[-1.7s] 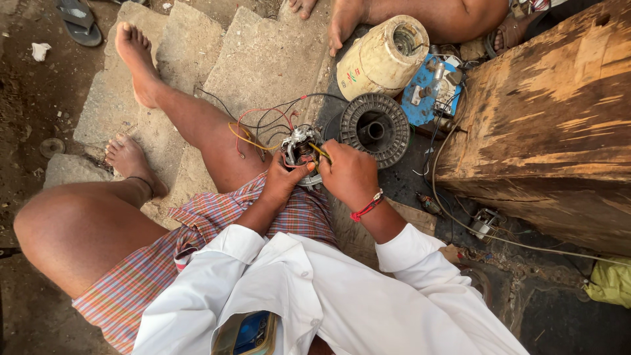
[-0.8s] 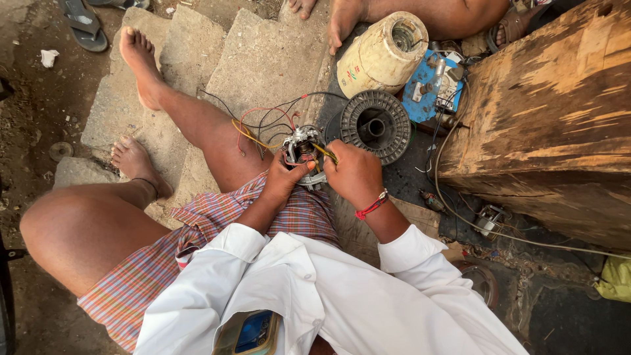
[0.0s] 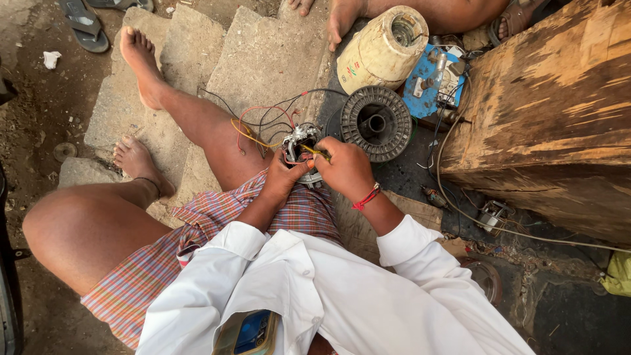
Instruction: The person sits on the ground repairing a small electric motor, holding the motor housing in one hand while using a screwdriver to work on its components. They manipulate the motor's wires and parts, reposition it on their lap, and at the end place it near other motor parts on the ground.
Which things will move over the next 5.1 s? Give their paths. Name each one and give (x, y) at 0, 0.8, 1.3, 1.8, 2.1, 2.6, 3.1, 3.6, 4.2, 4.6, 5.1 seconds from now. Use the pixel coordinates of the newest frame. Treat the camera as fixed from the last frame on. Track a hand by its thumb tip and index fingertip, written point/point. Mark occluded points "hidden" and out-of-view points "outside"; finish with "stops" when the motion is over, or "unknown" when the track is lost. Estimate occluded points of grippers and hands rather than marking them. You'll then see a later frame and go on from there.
yellow screwdriver: (317, 152) (325, 149) (325, 150) (340, 161) (356, 172) (335, 178) (339, 173) (335, 178) (335, 176) (337, 169) (338, 174)
left hand: (313, 160)/(303, 143) (316, 160)/(304, 142) (316, 162)/(306, 143) (304, 156)/(296, 140) (295, 152)/(291, 139) (294, 148)/(290, 136) (296, 148)/(298, 137) stops
right hand: (316, 156)/(318, 149) (324, 154)/(329, 148) (325, 155)/(330, 148) (346, 172)/(344, 163) (340, 178)/(343, 170) (317, 176)/(322, 176) (321, 173)/(323, 175) (318, 175)/(321, 175) (318, 174)/(322, 175) (324, 171)/(322, 177) (323, 176)/(323, 179)

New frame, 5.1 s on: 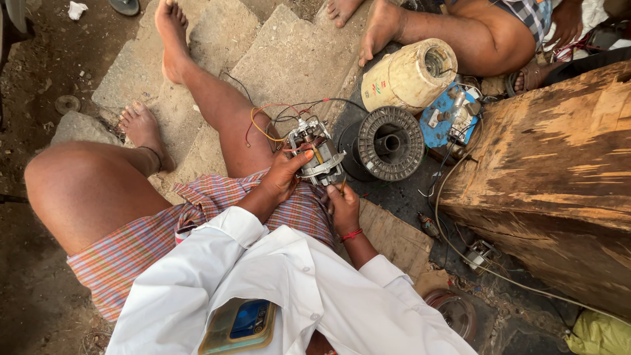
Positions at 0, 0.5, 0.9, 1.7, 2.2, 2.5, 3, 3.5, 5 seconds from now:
small electric motor with wires: (315, 151) (313, 152) (312, 152) (310, 155) (309, 156) (309, 157) (342, 175) (391, 201) (388, 205)
yellow screwdriver: (343, 184) (340, 190) (341, 188) (335, 197) (337, 192) (346, 197) (394, 231) hidden (371, 231)
left hand: (311, 151)/(313, 144) (307, 151)/(309, 144) (305, 153)/(311, 145) (303, 155)/(307, 147) (302, 156)/(306, 147) (305, 160)/(306, 148) (340, 187)/(339, 164) (388, 215)/(390, 187) (386, 221)/(388, 186)
right hand: (328, 183)/(327, 186) (326, 184)/(330, 189) (330, 185)/(327, 189) (323, 190)/(330, 191) (330, 188)/(324, 192) (335, 194)/(329, 194) (390, 221)/(395, 218) (388, 228)/(392, 225) (372, 236)/(375, 234)

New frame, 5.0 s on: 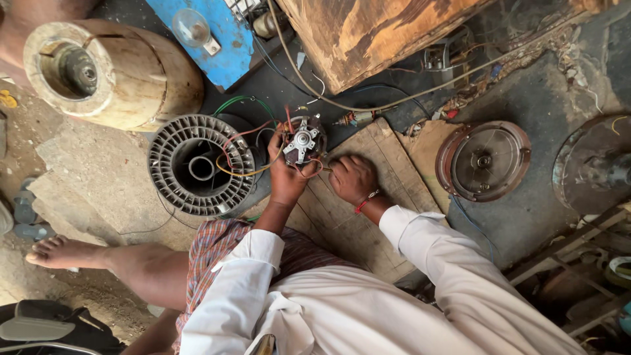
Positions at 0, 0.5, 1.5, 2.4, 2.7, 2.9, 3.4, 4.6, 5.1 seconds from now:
small electric motor with wires: (303, 143) (295, 136) (215, 197) (169, 271) (171, 265) (171, 265) (167, 271) (173, 263) (171, 259)
yellow screwdriver: (326, 169) (326, 166) hidden (227, 252) (224, 230) (227, 227) (231, 248) (233, 229) (226, 226)
left hand: (318, 159)/(282, 127) (314, 150)/(279, 118) (201, 220)/(207, 186) (162, 290)/(161, 259) (167, 295)/(165, 262) (169, 297)/(164, 263) (170, 297)/(159, 266) (174, 297)/(155, 265) (171, 289)/(160, 257)
right hand: (332, 171)/(332, 166) (331, 169)/(331, 161) (323, 150)/(326, 143) (218, 261)/(219, 250) (224, 247)/(230, 240) (225, 244)/(230, 235) (219, 259)/(230, 247) (226, 247)/(235, 236) (224, 240)/(231, 234)

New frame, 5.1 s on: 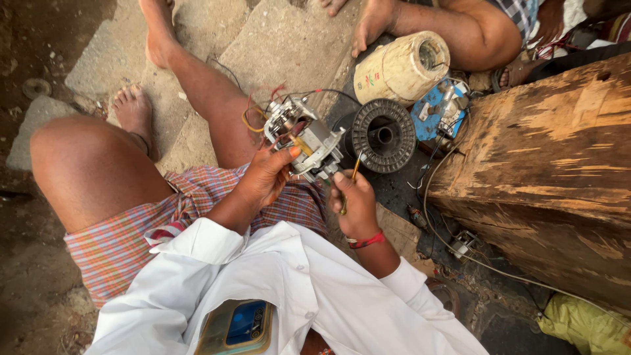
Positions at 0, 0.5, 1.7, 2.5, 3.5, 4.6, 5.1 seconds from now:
small electric motor with wires: (305, 138) (302, 139) (303, 136) (312, 148) (328, 170) (309, 159) (319, 186)
yellow screwdriver: (354, 173) (338, 182) (348, 175) (379, 150) (379, 124) (356, 209) (400, 161)
left hand: (295, 149)/(300, 129) (293, 139)/(305, 136) (292, 143)/(300, 129) (312, 161)/(304, 133) (328, 182)/(324, 151) (305, 175)/(301, 151) (315, 195)/(319, 171)
right hand: (340, 175)/(339, 178) (331, 176)/(338, 173) (332, 176)/(331, 176) (378, 161)/(378, 152) (380, 133)/(380, 115) (346, 202)/(352, 197) (388, 164)/(387, 163)

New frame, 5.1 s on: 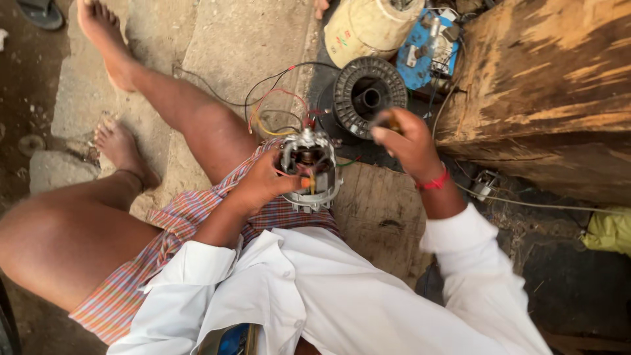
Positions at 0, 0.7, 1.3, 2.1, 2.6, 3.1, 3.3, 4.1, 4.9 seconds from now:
small electric motor with wires: (310, 172) (321, 180) (325, 182) (326, 182) (328, 180) stops
yellow screwdriver: (386, 122) (324, 126) (326, 125) (326, 129) (325, 127) (332, 117) (326, 127) (332, 119) (329, 119)
left hand: (307, 183)/(306, 156) (322, 192)/(319, 159) (325, 193)/(323, 159) (327, 194)/(326, 161) (327, 191)/(325, 159) stops
right hand: (375, 130)/(374, 128) (324, 142)/(338, 134) (333, 144)/(338, 139) (332, 145)/(337, 136) (328, 140)/(344, 132) (337, 139)/(341, 130) (331, 140)/(344, 134) (337, 140)/(342, 131) (333, 138)/(339, 130)

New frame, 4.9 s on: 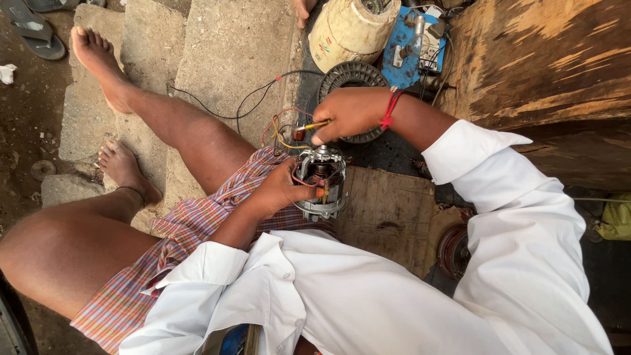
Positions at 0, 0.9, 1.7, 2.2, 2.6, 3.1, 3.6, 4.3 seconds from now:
small electric motor with wires: (320, 182) (322, 184) (322, 183) (322, 183) (322, 183) (322, 183) (337, 187) (347, 195)
yellow screwdriver: (314, 125) (312, 130) (313, 129) (313, 133) (318, 128) (320, 123) (341, 135) (357, 149)
left hand: (321, 193)/(317, 167) (322, 195)/(318, 170) (323, 193)/(318, 168) (323, 194)/(317, 167) (323, 194)/(318, 169) (323, 194)/(318, 166) (336, 198)/(335, 172) (346, 206)/(345, 178)
right hand: (319, 143)/(325, 135) (325, 150)/(326, 139) (328, 148)/(325, 140) (319, 145)/(334, 143) (332, 148)/(325, 142) (325, 145)/(327, 137) (348, 153)/(352, 143) (359, 161)/(371, 158)

